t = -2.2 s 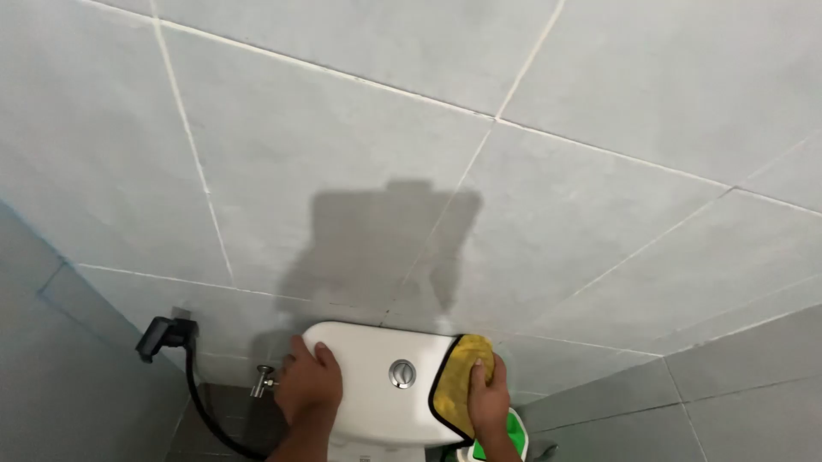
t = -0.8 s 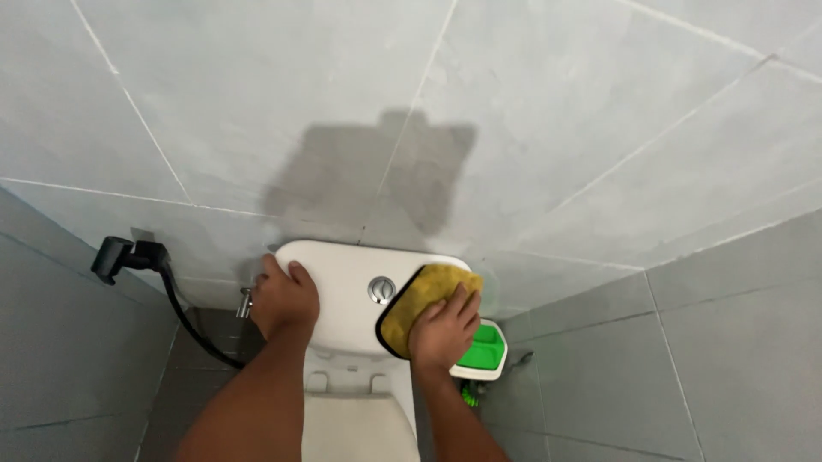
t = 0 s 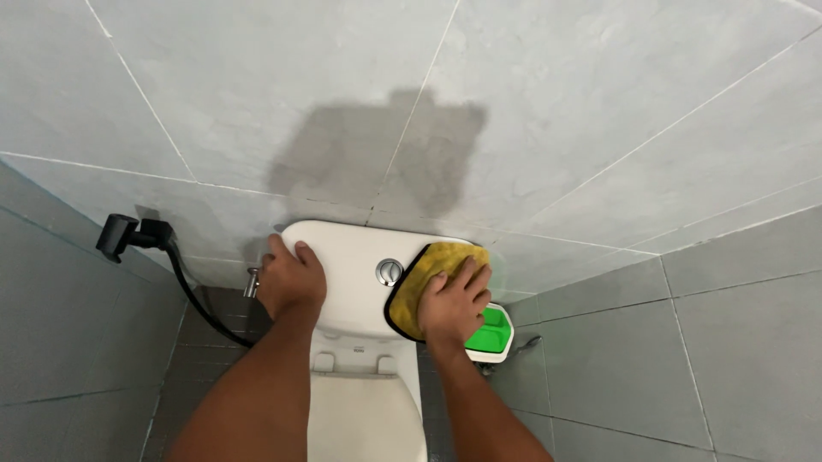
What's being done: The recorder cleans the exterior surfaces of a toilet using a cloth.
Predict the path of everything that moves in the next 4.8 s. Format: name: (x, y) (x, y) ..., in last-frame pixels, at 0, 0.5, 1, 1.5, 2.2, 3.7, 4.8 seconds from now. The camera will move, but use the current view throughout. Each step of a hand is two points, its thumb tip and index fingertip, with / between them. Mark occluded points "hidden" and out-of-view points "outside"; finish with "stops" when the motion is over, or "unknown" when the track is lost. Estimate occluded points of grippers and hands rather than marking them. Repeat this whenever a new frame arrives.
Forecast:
yellow cloth with black trim: (434, 289) (434, 285) (433, 284) (433, 286) (433, 270) (410, 280) (366, 335)
right hand: (441, 275)/(473, 259) (441, 273)/(474, 257) (440, 271)/(473, 255) (439, 272)/(472, 256) (440, 255)/(471, 246) (378, 288)/(382, 253) (392, 340)/(367, 328)

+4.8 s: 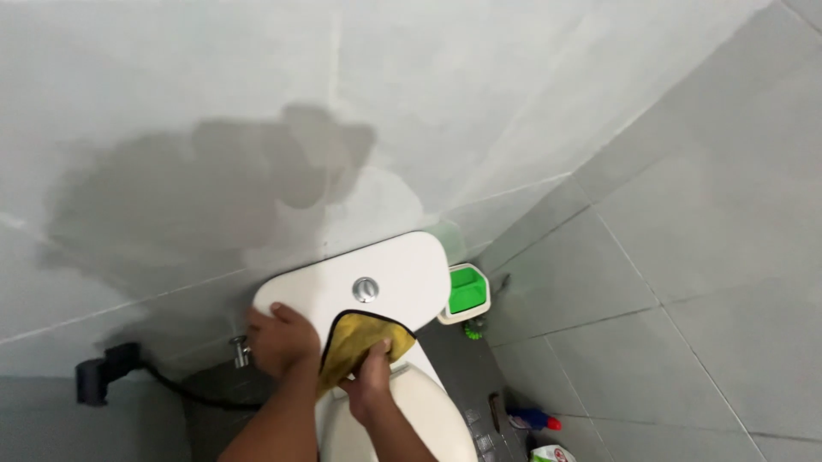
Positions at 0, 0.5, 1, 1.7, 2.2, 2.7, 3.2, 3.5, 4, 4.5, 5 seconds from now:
yellow cloth with black trim: (363, 344) (429, 288) (423, 342) (498, 410) (462, 386) (407, 371) (358, 368) (393, 398) (391, 385) (395, 399) (404, 388)
left hand: (276, 304)/(250, 310) (272, 298)/(246, 303) (269, 302)/(241, 308) (270, 305)/(238, 310) (357, 461)/(346, 436) (366, 456)/(362, 429) (358, 453)/(354, 430) (360, 445)/(356, 430) (348, 435)/(334, 418) (346, 430)/(334, 412) (345, 423)/(331, 405)
right hand: (389, 339)/(362, 337) (443, 269)/(450, 263) (427, 288)/(401, 282) (521, 388)/(486, 363) (452, 388)/(438, 373) (387, 384)/(416, 348) (348, 383)/(345, 353) (386, 412)/(393, 383) (367, 378)/(385, 343) (372, 409)/(371, 368) (386, 385)/(399, 348)

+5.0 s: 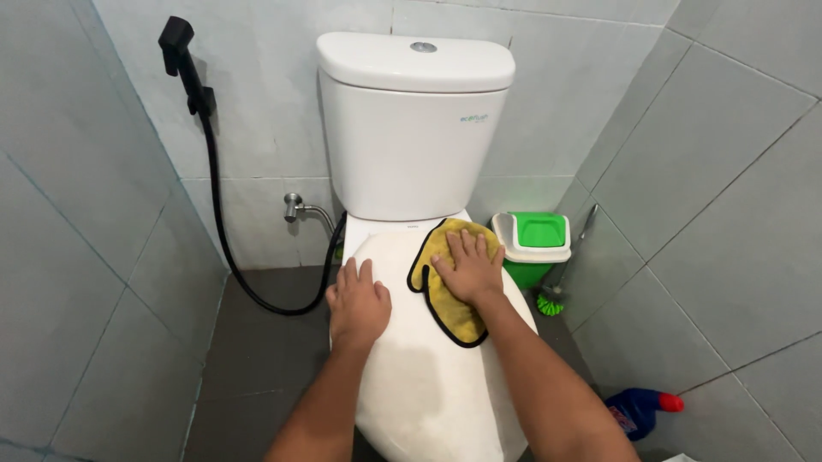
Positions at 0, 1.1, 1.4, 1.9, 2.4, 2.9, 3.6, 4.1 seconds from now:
yellow cloth with black trim: (455, 278) (455, 279) (456, 277) (455, 277) (453, 269) (425, 262) (450, 261) (491, 316)
right hand: (433, 260)/(453, 231) (426, 268)/(450, 233) (429, 264)/(449, 232) (430, 263)/(449, 231) (429, 252)/(449, 225) (381, 242)/(392, 228) (420, 230)/(433, 230) (474, 278)/(502, 259)

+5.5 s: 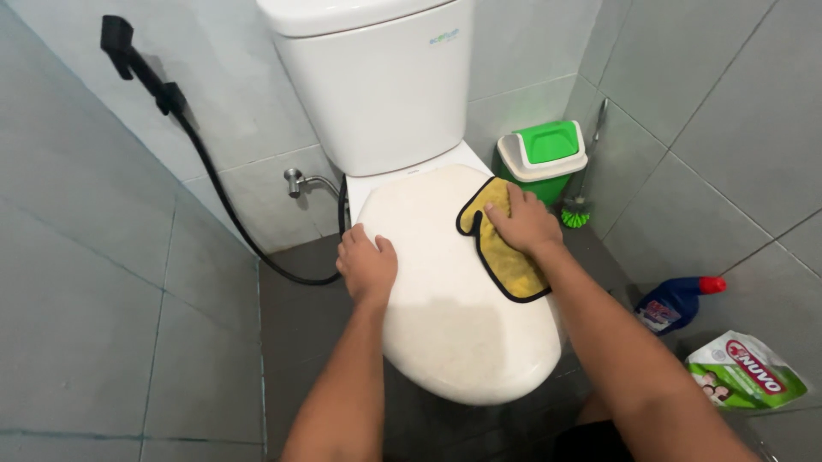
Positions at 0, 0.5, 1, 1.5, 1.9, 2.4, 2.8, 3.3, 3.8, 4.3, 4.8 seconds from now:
yellow cloth with black trim: (506, 240) (512, 230) (523, 188) (514, 221) (503, 216) (495, 222) (498, 228) (498, 229) (497, 230) (499, 237) (515, 281)
left hand: (379, 238)/(359, 226) (384, 227)/(367, 217) (377, 206)/(357, 189) (377, 230)/(356, 212) (381, 230)/(359, 214) (376, 228)/(361, 221) (377, 233)/(367, 222) (376, 233)/(359, 225) (375, 233)/(355, 223) (372, 233)/(354, 225) (366, 234)/(357, 222)
right hand: (487, 207)/(510, 182) (492, 198)/(514, 174) (505, 161)/(519, 160) (491, 190)/(515, 164) (475, 176)/(499, 156) (469, 198)/(481, 164) (471, 206)/(482, 173) (472, 206)/(484, 173) (471, 206)/(482, 173) (485, 202)/(512, 187) (468, 277)/(487, 230)

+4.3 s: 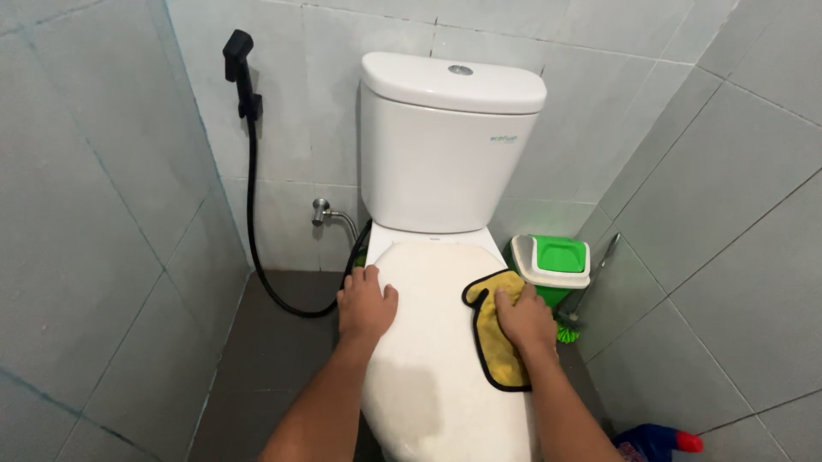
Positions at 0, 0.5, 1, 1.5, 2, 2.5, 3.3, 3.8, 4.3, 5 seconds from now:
yellow cloth with black trim: (502, 329) (510, 374) (462, 310) (503, 326) (451, 381) (531, 340) (508, 307) (521, 303) (520, 305) (459, 286)
right hand: (498, 291)/(525, 286) (467, 356)/(494, 318) (415, 294)/(417, 264) (492, 292)/(509, 281) (398, 409)/(409, 346) (513, 312)/(521, 282) (486, 267)/(512, 267) (526, 267)/(536, 271) (510, 271)/(528, 273) (422, 272)/(430, 243)

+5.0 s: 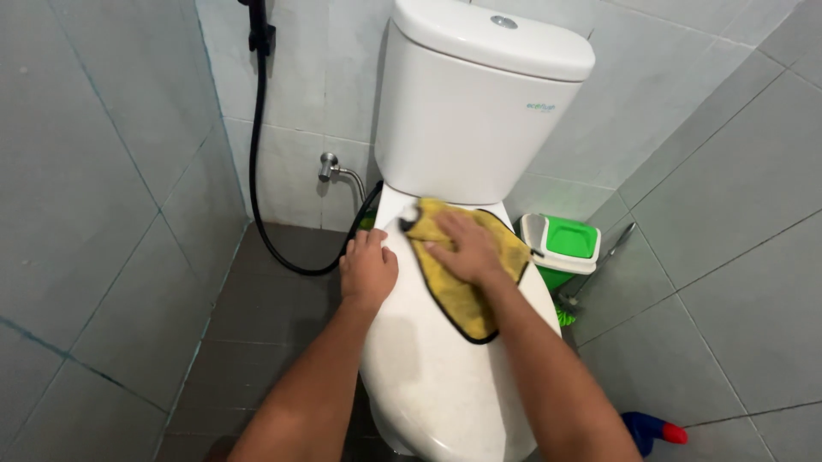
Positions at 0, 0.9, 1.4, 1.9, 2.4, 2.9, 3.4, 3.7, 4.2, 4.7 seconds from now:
yellow cloth with black trim: (465, 264) (505, 274) (446, 256) (493, 279) (500, 304) (494, 311) (501, 302) (511, 297) (506, 294) (416, 275)
left hand: (385, 250)/(384, 237) (386, 251)/(384, 236) (378, 254)/(379, 240) (382, 258)/(380, 242) (386, 255)/(380, 241) (383, 254)/(380, 239) (382, 255)/(378, 240) (380, 253)/(366, 246) (379, 250)/(366, 245) (356, 227)/(357, 217)
right hand: (429, 246)/(440, 217) (492, 239)/(508, 227) (404, 235)/(411, 208) (481, 246)/(500, 229) (469, 282)/(486, 249) (461, 294)/(468, 254) (487, 261)/(512, 240) (503, 260)/(534, 264) (503, 254)/(526, 260) (368, 273)/(361, 244)

